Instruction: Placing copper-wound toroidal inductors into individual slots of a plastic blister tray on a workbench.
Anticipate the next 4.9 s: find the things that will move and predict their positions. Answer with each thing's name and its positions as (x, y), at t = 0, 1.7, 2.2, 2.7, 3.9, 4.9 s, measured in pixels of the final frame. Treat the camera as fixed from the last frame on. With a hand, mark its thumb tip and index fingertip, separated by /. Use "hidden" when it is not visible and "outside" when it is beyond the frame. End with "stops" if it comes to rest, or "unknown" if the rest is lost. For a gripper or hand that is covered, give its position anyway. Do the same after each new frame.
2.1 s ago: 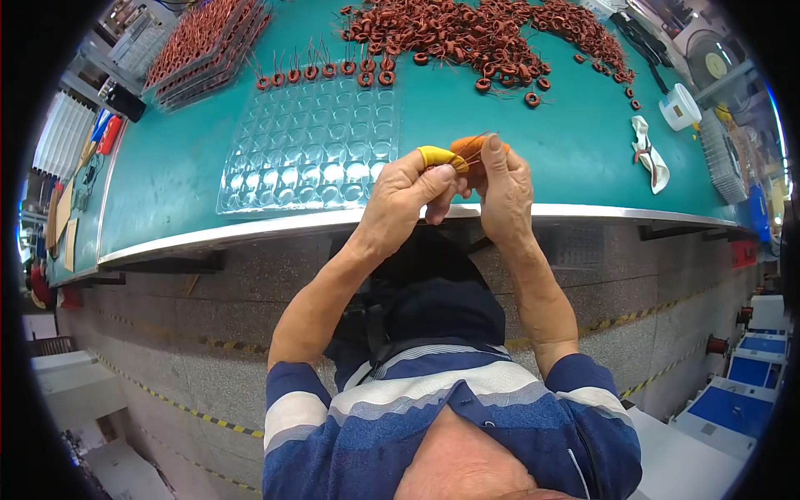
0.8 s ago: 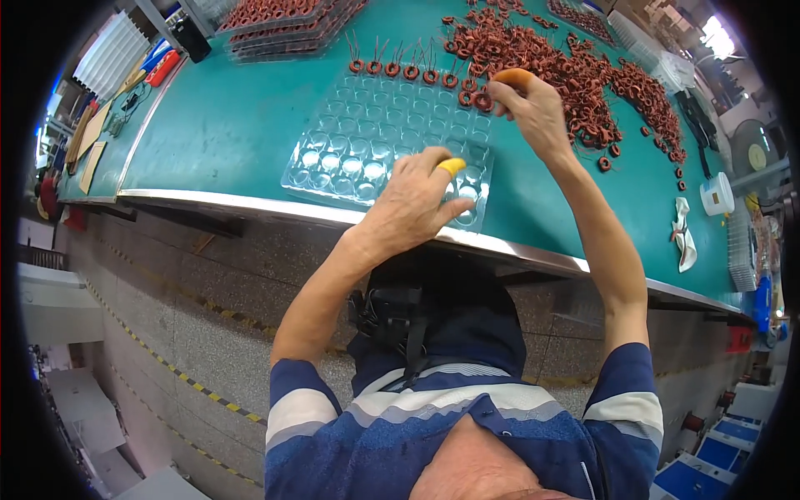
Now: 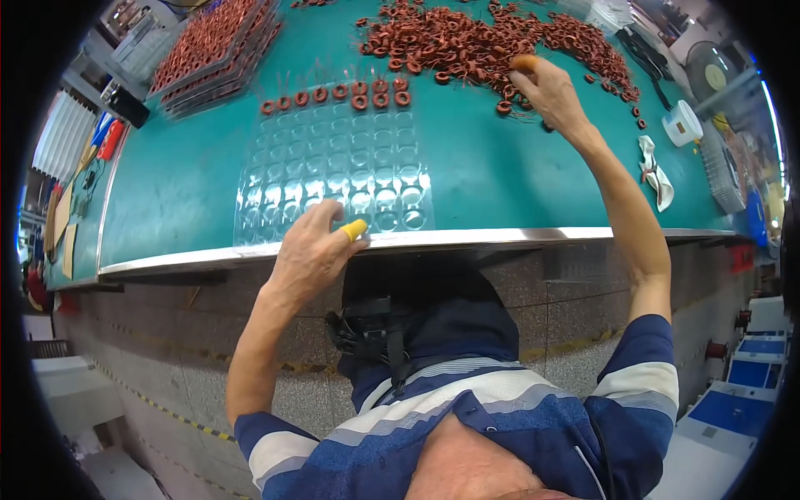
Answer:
copper-wound toroidal inductor: (521, 75) (432, 187) (422, 187) (410, 183) (426, 207) (437, 214)
left hand: (363, 244)/(352, 227) (445, 190)/(444, 174) (434, 184)/(437, 178) (426, 185)/(426, 167) (425, 197)/(442, 199) (451, 237)/(441, 204)
right hand: (510, 76)/(512, 67) (468, 195)/(477, 185) (464, 191)/(472, 177) (486, 155)/(462, 155) (474, 172)/(466, 183) (466, 195)/(461, 211)

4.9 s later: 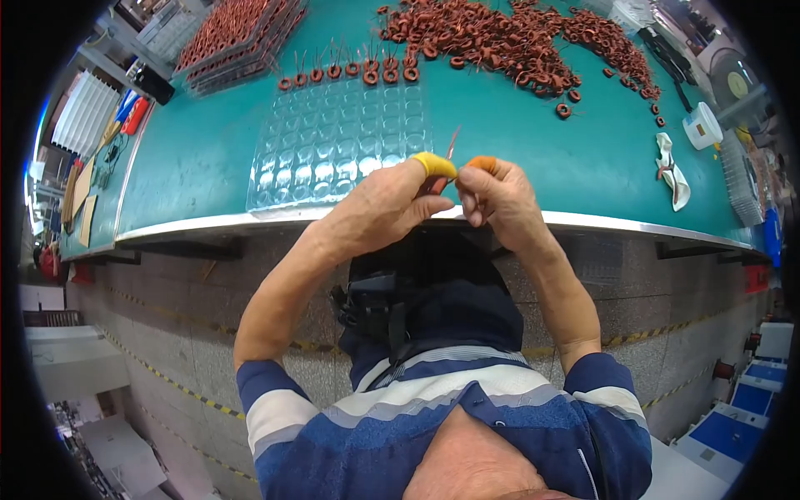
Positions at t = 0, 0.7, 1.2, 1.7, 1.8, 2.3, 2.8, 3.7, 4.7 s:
copper-wound toroidal inductor: (436, 184) (442, 172) (431, 162) (377, 92) (348, 72) (347, 81) stops
copper-wound toroidal inductor: (564, 110) (564, 110) (564, 110) (564, 110) (564, 110) (564, 110) (552, 116) (463, 161) (432, 147)
left hand: (448, 206)/(441, 175) (454, 168)/(460, 148) (447, 157)/(455, 150) (379, 156)/(358, 129) (375, 165)/(358, 143) (372, 173)/(364, 157) (382, 168)/(378, 151) (479, 176)/(471, 151) (456, 154)/(451, 132)
right hand: (465, 165)/(460, 183) (472, 157)/(462, 148) (485, 154)/(503, 126) (390, 74)/(387, 68) (362, 56)/(361, 52) (435, 28)/(442, 16) (552, 127)/(561, 111) (480, 140)/(475, 141) (472, 153)/(479, 143)

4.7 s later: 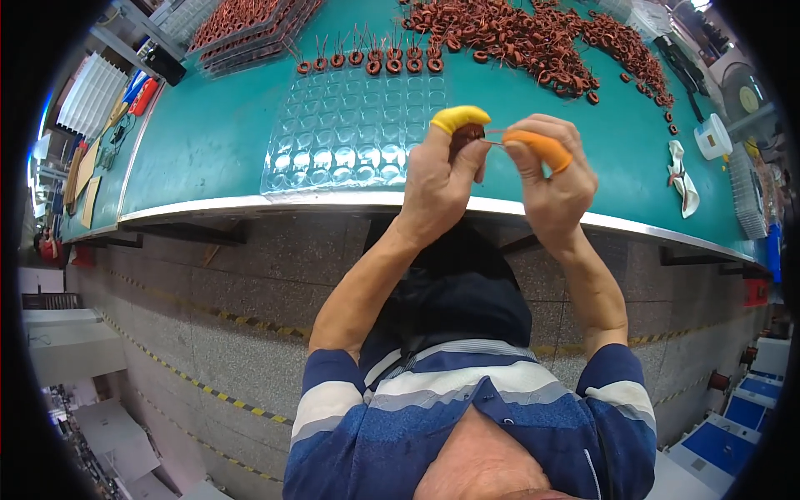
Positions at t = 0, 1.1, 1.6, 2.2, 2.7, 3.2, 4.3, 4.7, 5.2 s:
copper-wound toroidal inductor: (466, 137) (461, 156) (461, 161) (457, 150) (472, 180) (485, 189) (460, 178) (457, 183) (449, 168)
left hand: (488, 147)/(484, 125) (476, 165)/(473, 141) (470, 160)/(478, 161) (471, 150)/(473, 141) (480, 201)/(480, 167) (498, 205)/(493, 182) (464, 172)/(476, 177) (463, 181)/(474, 180) (456, 175)/(450, 150)
right hand: (506, 147)/(514, 138) (514, 142)/(499, 151) (506, 148)/(495, 154) (511, 151)/(498, 158) (494, 164)/(485, 178) (506, 191)/(506, 192) (512, 159)/(488, 160) (513, 153)/(493, 158) (481, 150)/(478, 139)

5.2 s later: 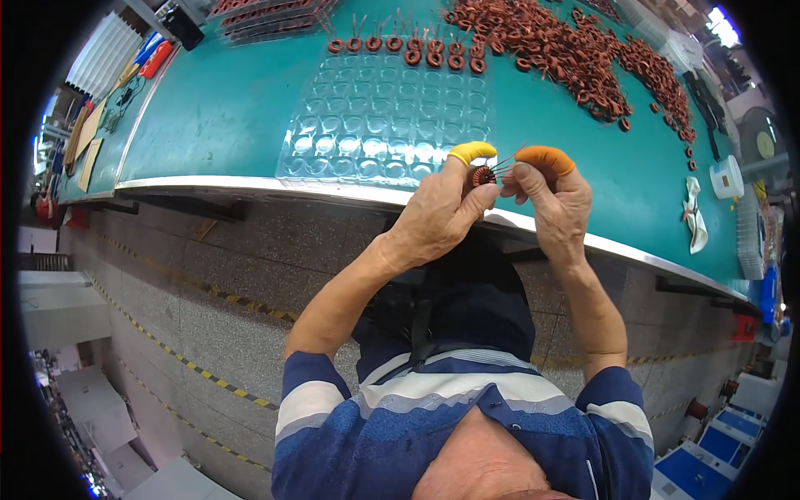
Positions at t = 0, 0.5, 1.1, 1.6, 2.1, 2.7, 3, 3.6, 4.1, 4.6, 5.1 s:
copper-wound toroidal inductor: (482, 179) (387, 51) stops
copper-wound toroidal inductor: (624, 125) (624, 125) (624, 125) (629, 134) (623, 130) (520, 157) (491, 176) (487, 195) (487, 196) (484, 183) (470, 189)
left hand: (489, 187)/(483, 159) (444, 161)/(433, 142) (439, 155)/(428, 140) (433, 155)/(425, 142) (431, 153)/(427, 138) (513, 156)/(525, 142) (482, 160)/(499, 160) (511, 210)/(505, 179) (506, 214)/(500, 181) (501, 190)/(495, 164) (494, 197)/(492, 172)
right hand: (519, 165)/(517, 153) (397, 37)/(397, 29) (580, 96)/(583, 81) (622, 133)/(627, 127) (614, 129)/(623, 115) (530, 165)/(536, 144) (515, 178)/(529, 150) (517, 164)/(506, 165) (515, 171)/(506, 171) (511, 191)/(522, 184) (536, 159)/(513, 163)

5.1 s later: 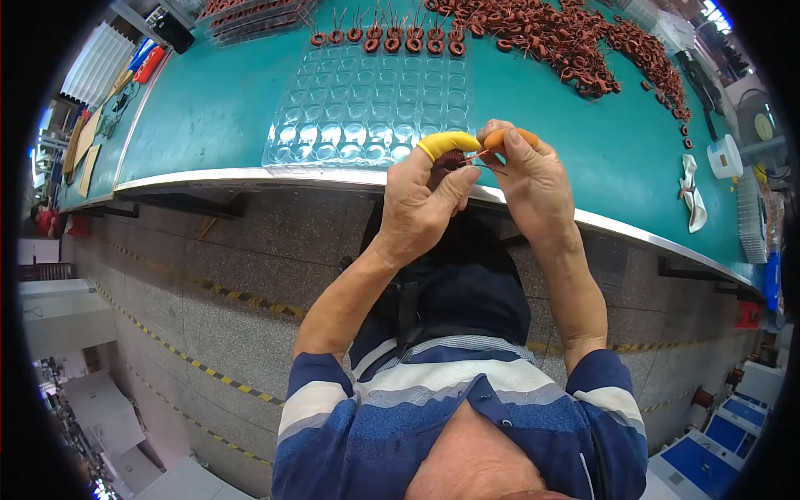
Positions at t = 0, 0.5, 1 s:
right hand: (514, 130)/(491, 135) (504, 132)/(487, 132) (482, 159)/(476, 157)

